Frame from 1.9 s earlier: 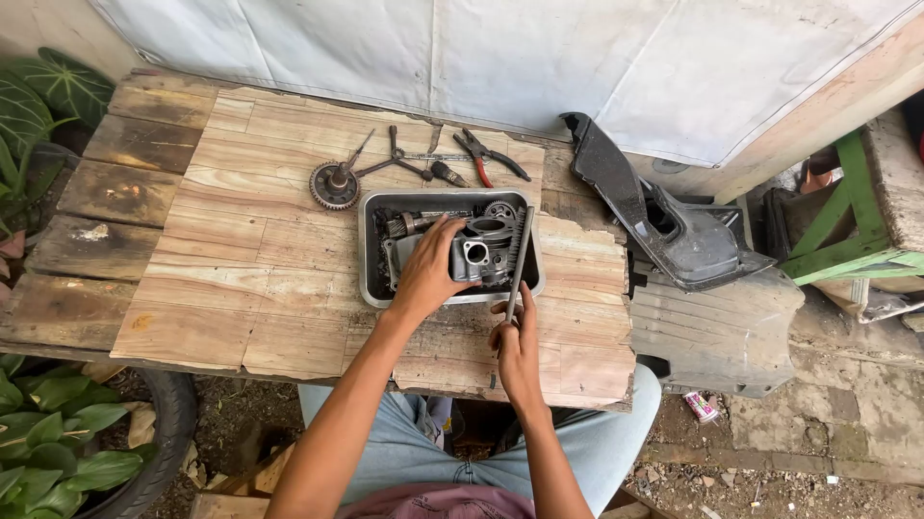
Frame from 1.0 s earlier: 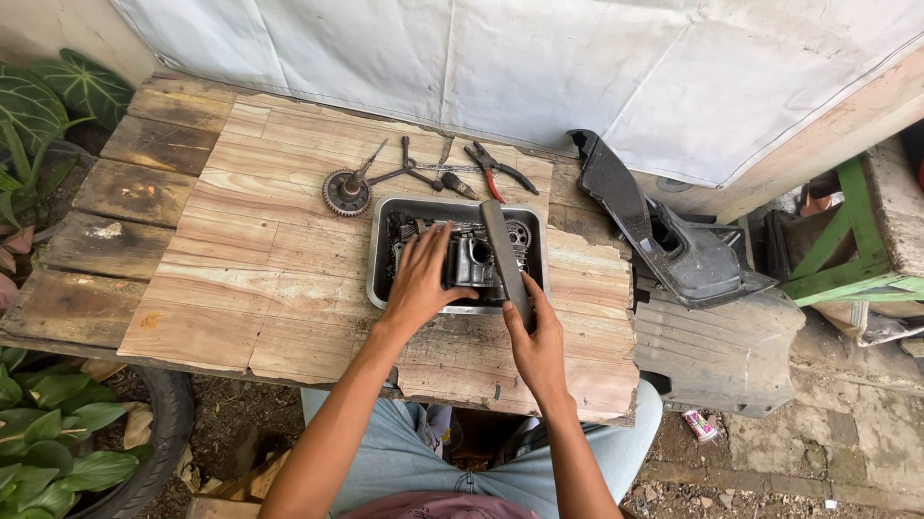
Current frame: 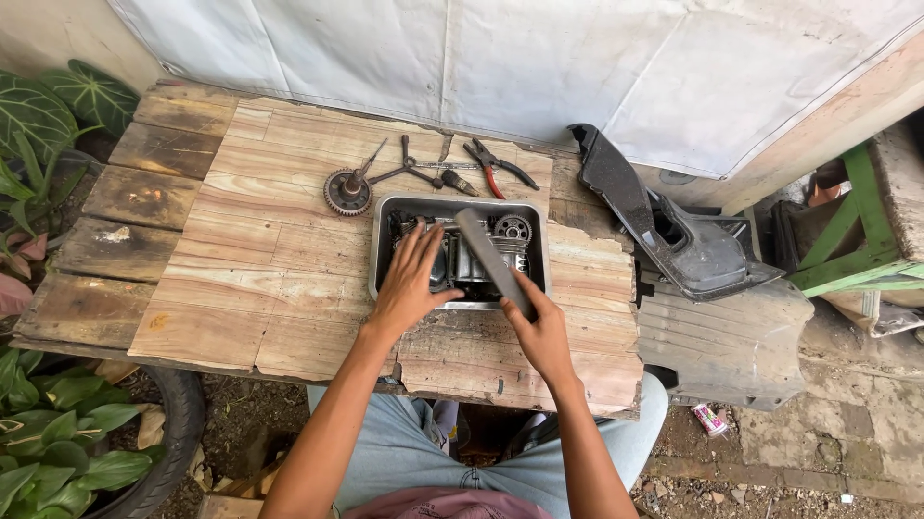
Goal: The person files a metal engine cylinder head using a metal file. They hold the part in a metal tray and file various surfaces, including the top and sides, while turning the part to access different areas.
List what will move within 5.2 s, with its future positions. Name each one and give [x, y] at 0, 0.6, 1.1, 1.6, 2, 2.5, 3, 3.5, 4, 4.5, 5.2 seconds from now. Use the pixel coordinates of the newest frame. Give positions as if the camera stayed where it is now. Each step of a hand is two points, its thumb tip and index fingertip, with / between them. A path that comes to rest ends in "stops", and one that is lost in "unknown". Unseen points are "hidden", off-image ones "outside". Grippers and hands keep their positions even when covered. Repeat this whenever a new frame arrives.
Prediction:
flat metal file: [494, 265] [502, 261] [485, 268] [491, 274] [485, 278] [481, 264] [492, 255] [493, 240] [540, 296] [518, 315] [550, 292]
left hand: [464, 289]/[444, 228] [489, 282]/[459, 225] [477, 284]/[457, 222] [476, 287]/[458, 222] [453, 285]/[462, 225] [463, 276]/[463, 232] [468, 278]/[457, 230] [473, 282]/[459, 229] [498, 284]/[455, 225] [492, 288]/[455, 229] [480, 285]/[463, 215]
right hand: [498, 301]/[507, 269] [497, 296]/[512, 262] [477, 307]/[496, 266] [477, 308]/[502, 273] [464, 308]/[497, 280] [455, 288]/[493, 256] [475, 277]/[508, 249] [476, 265]/[510, 231] [529, 321]/[552, 292] [505, 342]/[532, 305] [559, 310]/[559, 280]

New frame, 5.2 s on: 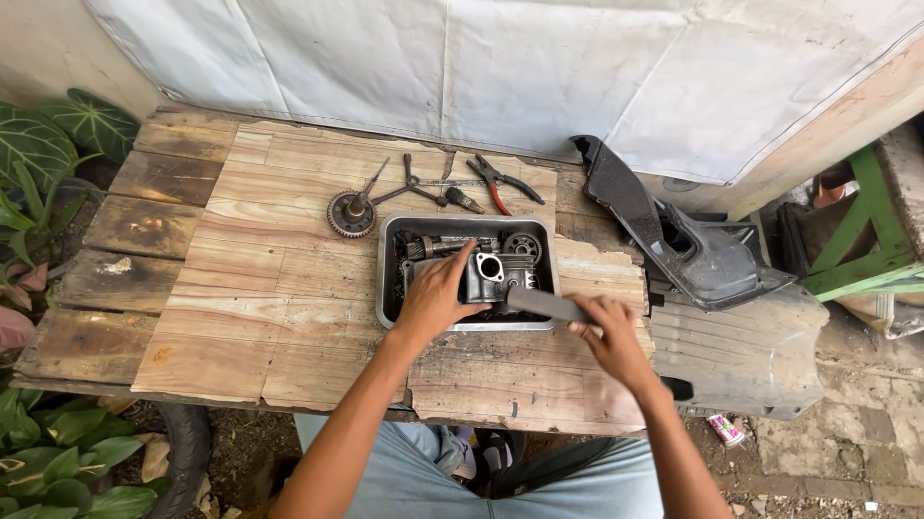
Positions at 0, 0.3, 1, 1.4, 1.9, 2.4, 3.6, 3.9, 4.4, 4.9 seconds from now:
flat metal file: [559, 308] [522, 291] [527, 292] [528, 296] [545, 295] [539, 311] [504, 266] [504, 309] [498, 306] [506, 308]
left hand: [488, 305]/[469, 234] [477, 308]/[478, 245] [475, 305]/[468, 244] [479, 309]/[470, 244] [477, 305]/[469, 244] [479, 313]/[474, 247] [495, 312]/[469, 259] [495, 319]/[468, 254] [486, 322]/[464, 247] [488, 313]/[467, 254]
right hand: [568, 327]/[567, 297] [540, 281]/[547, 270] [542, 282]/[555, 276] [539, 288]/[552, 288] [536, 314]/[553, 285] [552, 332]/[547, 296] [503, 309]/[517, 269] [495, 357]/[515, 316] [493, 354]/[512, 312] [501, 355]/[516, 316]

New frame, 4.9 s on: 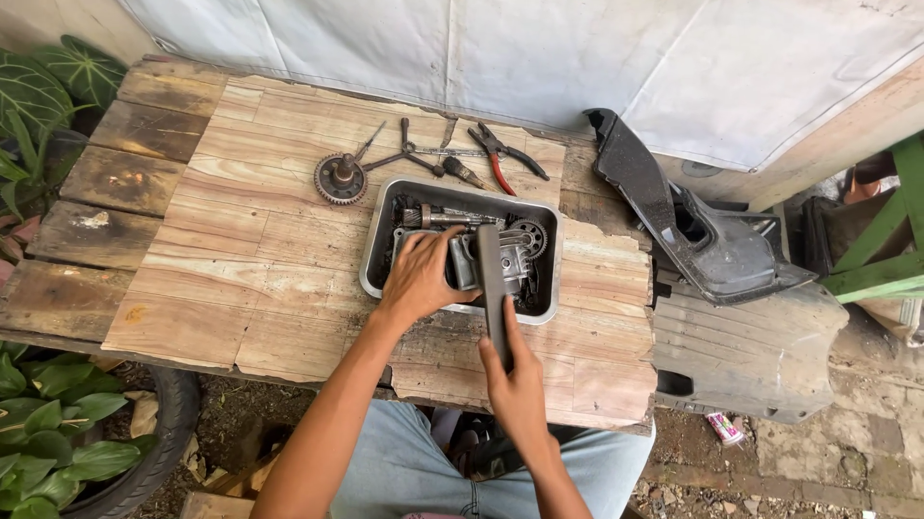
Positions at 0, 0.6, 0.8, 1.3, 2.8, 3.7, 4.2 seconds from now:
flat metal file: [494, 291] [531, 264] [529, 264] [540, 253] [516, 303] [508, 235] [517, 249]
right hand: [484, 341]/[504, 300] [519, 302]/[537, 262] [521, 297]/[536, 263] [529, 287]/[559, 249] [509, 343]/[527, 304] [503, 266]/[521, 234] [507, 283]/[529, 251]

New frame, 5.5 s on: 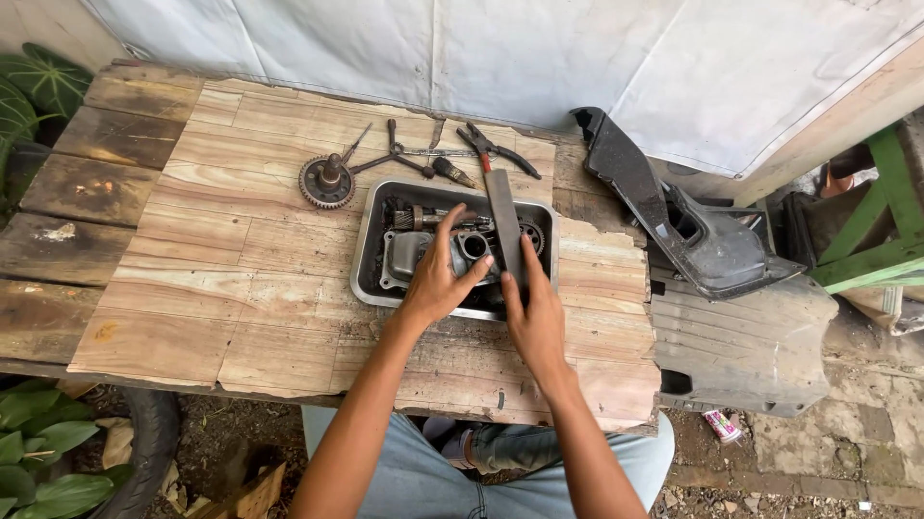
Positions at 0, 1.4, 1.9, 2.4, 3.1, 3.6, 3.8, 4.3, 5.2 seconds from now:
flat metal file: [507, 235] [509, 272] [511, 248] [507, 243] [504, 252] [494, 247] [497, 260] [495, 246] [536, 290]
left hand: [494, 257]/[462, 204] [458, 236]/[466, 257] [478, 243]/[476, 245] [474, 253]/[476, 242] stops
right hand: [505, 276]/[522, 239] [506, 313]/[523, 272] [509, 285]/[523, 248] [505, 279]/[522, 242] [501, 288]/[517, 250] [492, 285]/[509, 248] [493, 298]/[512, 258] [500, 283]/[508, 245] [535, 329]/[548, 288]

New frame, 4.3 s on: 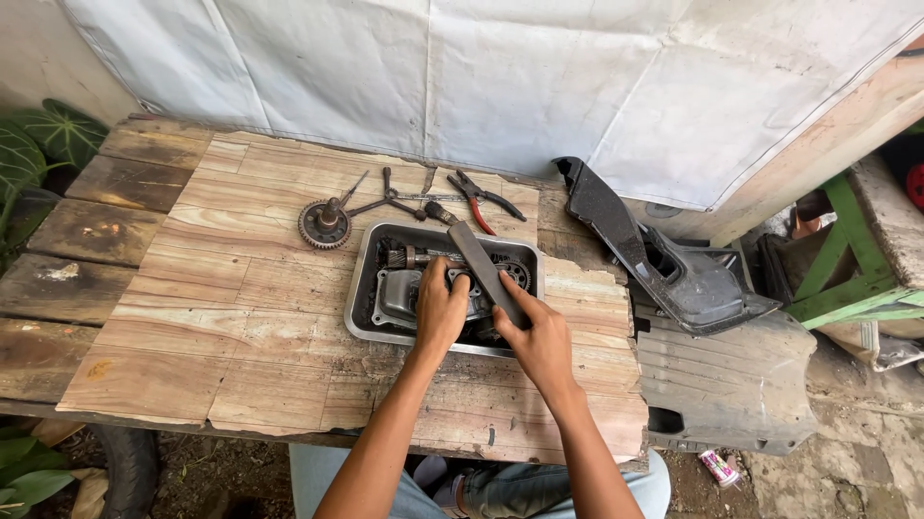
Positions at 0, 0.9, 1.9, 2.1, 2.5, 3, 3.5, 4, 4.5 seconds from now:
flat metal file: [488, 277] [528, 319] [497, 291] [493, 287] [501, 295] [517, 318] [508, 312] [498, 266] [502, 285]
right hand: [493, 312]/[500, 275] [527, 357]/[540, 317] [501, 327]/[508, 289] [498, 327]/[506, 288] [504, 328]/[513, 293] [514, 355]/[529, 319] [504, 352]/[523, 318] [496, 304]/[511, 268] [498, 320]/[513, 286]

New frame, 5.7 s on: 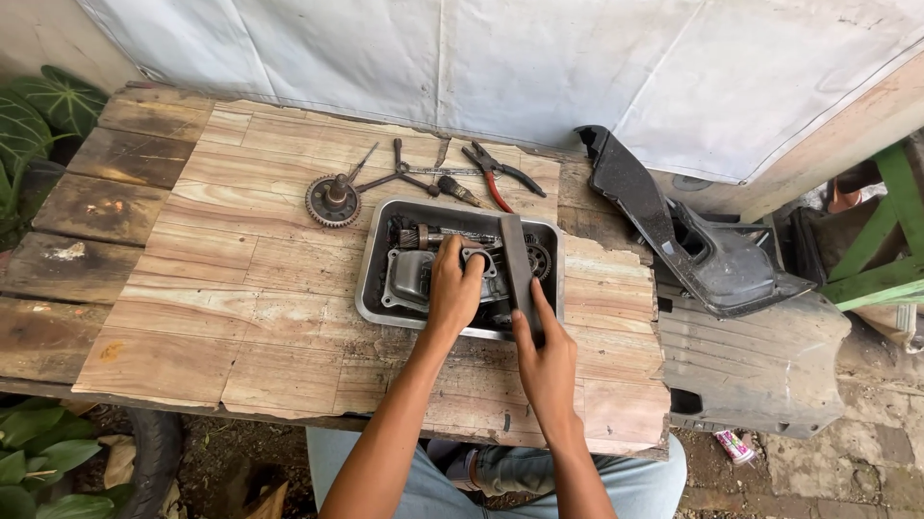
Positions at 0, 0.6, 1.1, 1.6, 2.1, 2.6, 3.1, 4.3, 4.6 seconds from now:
flat metal file: [518, 277] [512, 271] [522, 296] [526, 282] [528, 277] [521, 296] [524, 325] [531, 336] [527, 280]
right hand: [514, 315]/[531, 280] [509, 310]/[525, 273] [517, 337]/[535, 298] [521, 319]/[538, 282] [521, 315]/[542, 281] [516, 338]/[535, 299] [518, 365]/[538, 327] [523, 374]/[541, 336] [520, 317]/[538, 280]

